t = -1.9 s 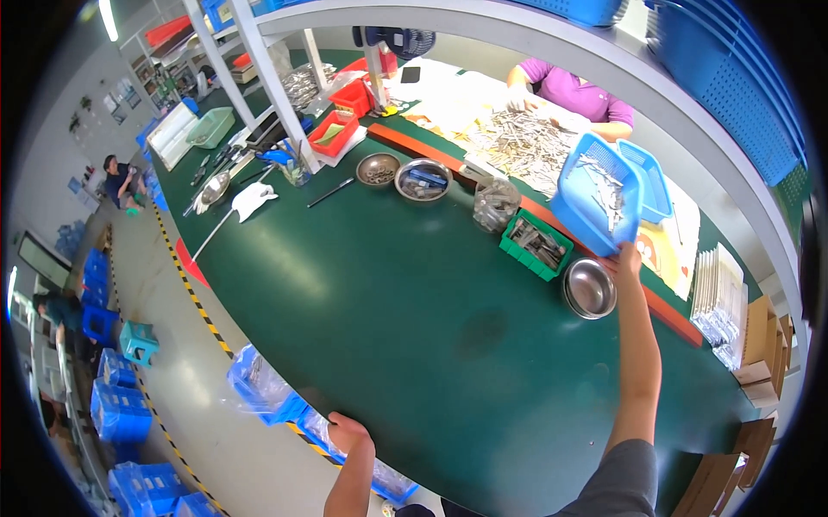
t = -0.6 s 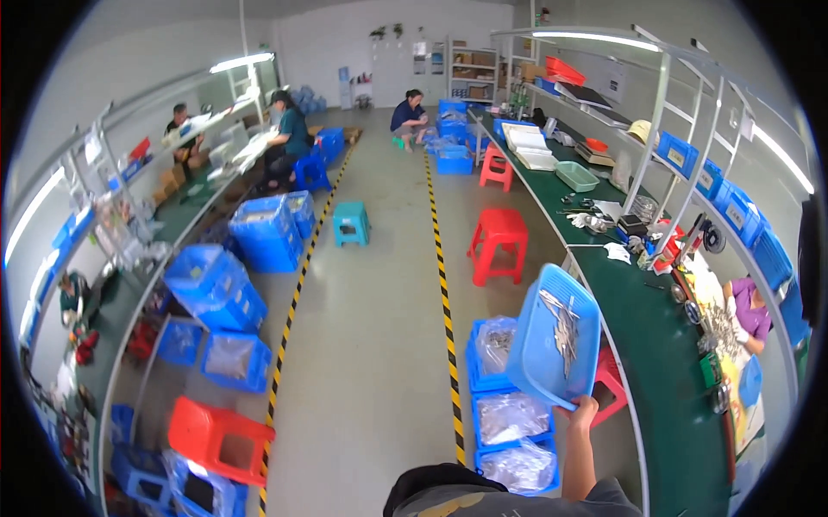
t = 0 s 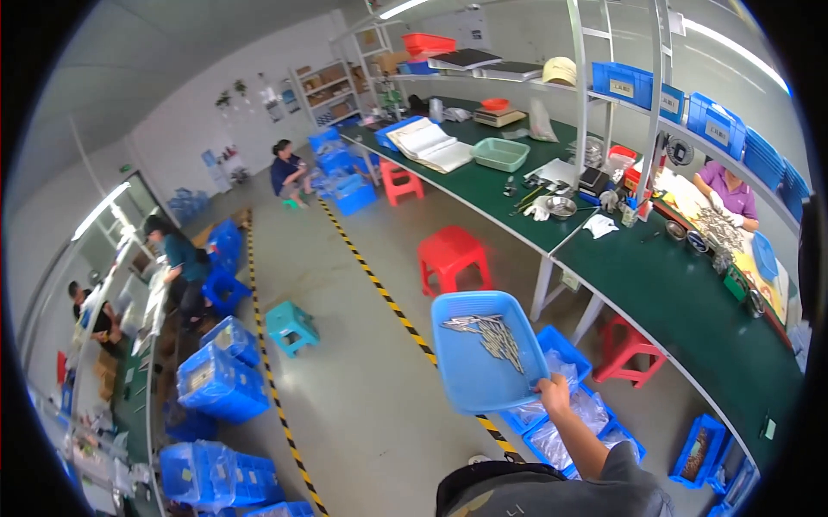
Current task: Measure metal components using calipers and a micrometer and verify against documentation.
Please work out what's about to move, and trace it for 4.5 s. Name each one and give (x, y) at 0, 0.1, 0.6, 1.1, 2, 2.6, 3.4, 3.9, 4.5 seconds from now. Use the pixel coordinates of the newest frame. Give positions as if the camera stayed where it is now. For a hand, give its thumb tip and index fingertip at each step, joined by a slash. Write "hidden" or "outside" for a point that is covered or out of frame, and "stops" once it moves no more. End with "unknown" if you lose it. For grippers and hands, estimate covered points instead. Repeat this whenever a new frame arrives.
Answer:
blue plastic basket of metal pins: (488, 352) (485, 334) (470, 251) (470, 208) (477, 189) (476, 179) (485, 176) stops
black lever-arch binder with documents: (464, 58) (464, 58) (464, 58) (464, 58) (464, 58) (464, 58) (464, 58) (458, 63) (440, 95)
left hand: (371, 477)/(367, 476) (367, 450)/(364, 449) (318, 382)/(317, 384) (423, 216)/(427, 226) (475, 174)/(475, 173) (484, 161)/(488, 152) (460, 70)/(457, 57) (447, 69)/(446, 67) (432, 105)/(433, 102)
right hand: (539, 385)/(536, 390) (533, 368)/(532, 372) (496, 274)/(496, 282) (492, 223)/(495, 228) (463, 204)/(451, 212) (463, 193)/(445, 201) (477, 190)/(466, 194) (473, 192)/(469, 199) (447, 85)/(448, 89)

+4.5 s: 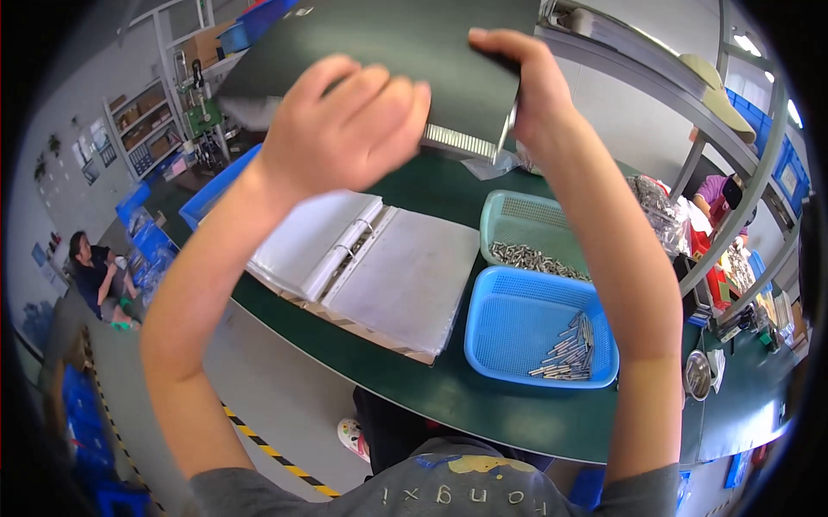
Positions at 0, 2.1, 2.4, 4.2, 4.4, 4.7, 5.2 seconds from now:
black lever-arch binder with documents: (388, 71) (337, 271) (339, 272) (346, 273) stops
left hand: (399, 116)/(418, 98) (190, 282)/(200, 281) (263, 319)/(276, 323) (380, 352)/(376, 335) stops

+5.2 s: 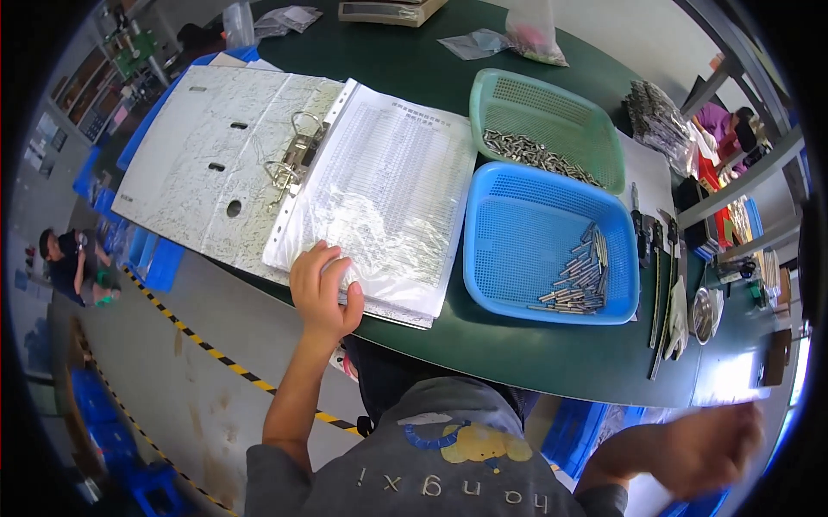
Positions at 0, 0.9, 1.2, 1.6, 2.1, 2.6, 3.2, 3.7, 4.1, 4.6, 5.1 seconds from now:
left hand: (355, 280)/(346, 260) (354, 285)/(345, 264) (351, 286)/(341, 265) (345, 292)/(332, 270) (346, 303)/(333, 282) (371, 321)/(338, 290) (386, 315)/(348, 282) (352, 300)/(351, 282) (345, 303)/(348, 277) (407, 313)/(356, 266) (345, 273)/(335, 258)
right hand: (699, 448)/(716, 421) (563, 359)/(567, 377) (539, 365)/(552, 374) (556, 372)/(564, 382) (540, 374)/(549, 380) (537, 367)/(531, 353) (536, 359)/(532, 350) (535, 355)/(534, 343) (534, 357)/(545, 362) (533, 357)/(546, 365) (527, 359)/(540, 368)

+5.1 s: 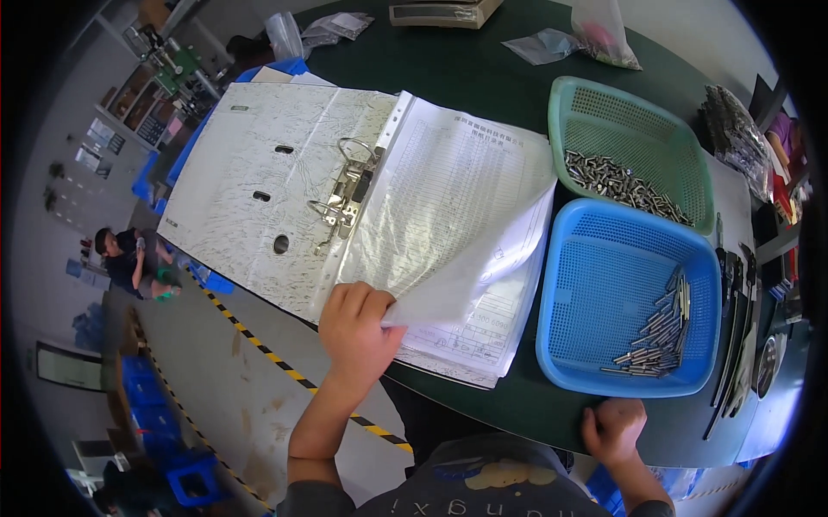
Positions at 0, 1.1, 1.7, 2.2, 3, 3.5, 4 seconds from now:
left hand: (403, 319)/(392, 305) (434, 343)/(422, 303) (410, 325)/(406, 288) (348, 246)/(353, 237) (308, 273)/(298, 250) (224, 253)/(183, 253) (417, 313)/(402, 294)
right hand: (589, 416)/(600, 426) (419, 193)/(388, 180) (537, 229)/(519, 198) (562, 264)/(561, 223) (426, 169)/(424, 136) (540, 229)/(535, 196) (573, 310)/(564, 271)

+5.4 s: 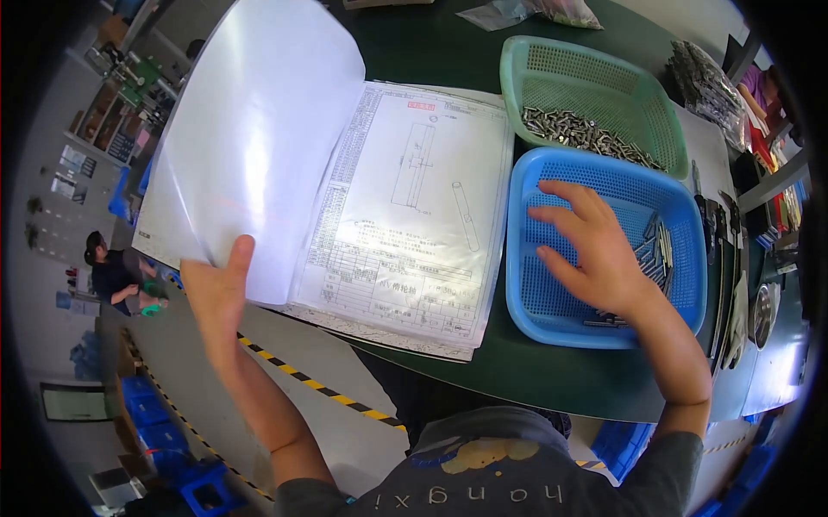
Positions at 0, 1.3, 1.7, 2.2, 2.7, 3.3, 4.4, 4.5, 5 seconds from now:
blue plastic basket of metal pins: (605, 248) (605, 248) (610, 256) (596, 255) (601, 256) (587, 250) stops
digital caliper: (721, 229) (721, 229) (721, 229) (721, 229) (717, 228) (747, 229) (704, 264) (711, 267) (730, 238)
slender metal pin: hidden hidden hidden hidden hidden hidden (634, 262) (641, 261) (633, 243)
left hand: (228, 225)/(213, 217) (408, 351)/(398, 349) (494, 356)/(506, 307) (490, 331)/(493, 295) (519, 298)/(521, 282) (591, 299)/(587, 290) (634, 271)/(637, 261) (632, 268)/(637, 256) (627, 249)/(623, 231)
right hand: (549, 250)/(543, 216) (723, 343)/(722, 333) (676, 322)/(679, 315) (699, 330)/(699, 325) (710, 248)/(716, 256) (741, 249)/(749, 250) (688, 278)/(722, 278) (697, 279)/(725, 286) (707, 264)/(743, 240)

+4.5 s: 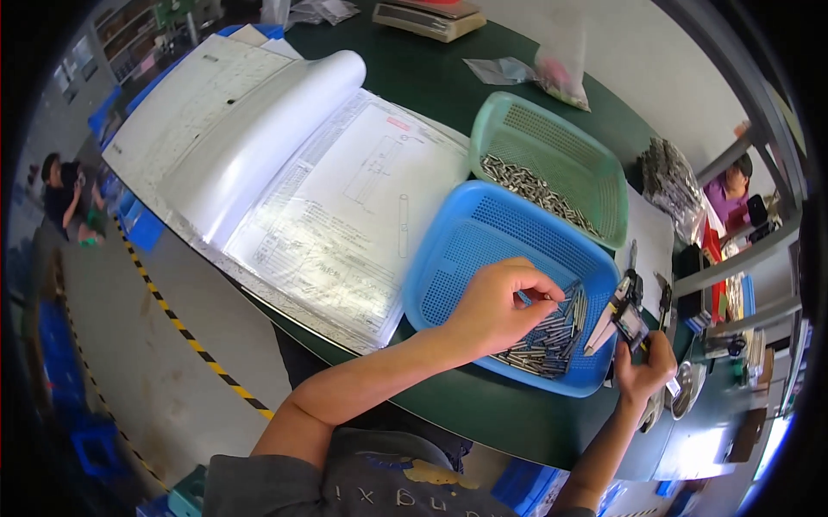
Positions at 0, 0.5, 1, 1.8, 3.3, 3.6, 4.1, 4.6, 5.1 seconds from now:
digital caliper: (630, 326) (653, 299) (623, 306) (596, 286) (576, 282) (577, 279) (616, 258) stops
slender metal pin: (559, 302) (556, 283) (538, 276) (521, 278) (515, 280) (520, 278) (509, 254) (499, 234) (499, 234)
left hand: (549, 307)/(556, 297) (546, 287)/(546, 271) (528, 269)/(530, 254) (516, 271)/(514, 256) (504, 265)/(500, 257) (514, 261)/(509, 259) (504, 266)/(507, 259) (531, 296)/(532, 289) (536, 286)/(535, 281)
right hand: (614, 335)/(643, 348) (626, 319)/(667, 304) (613, 319)/(656, 287) (599, 312)/(638, 269) (575, 311)/(599, 289) (577, 308)/(600, 283) (603, 289)/(653, 262) (599, 288)/(645, 258) (603, 288)/(642, 260)

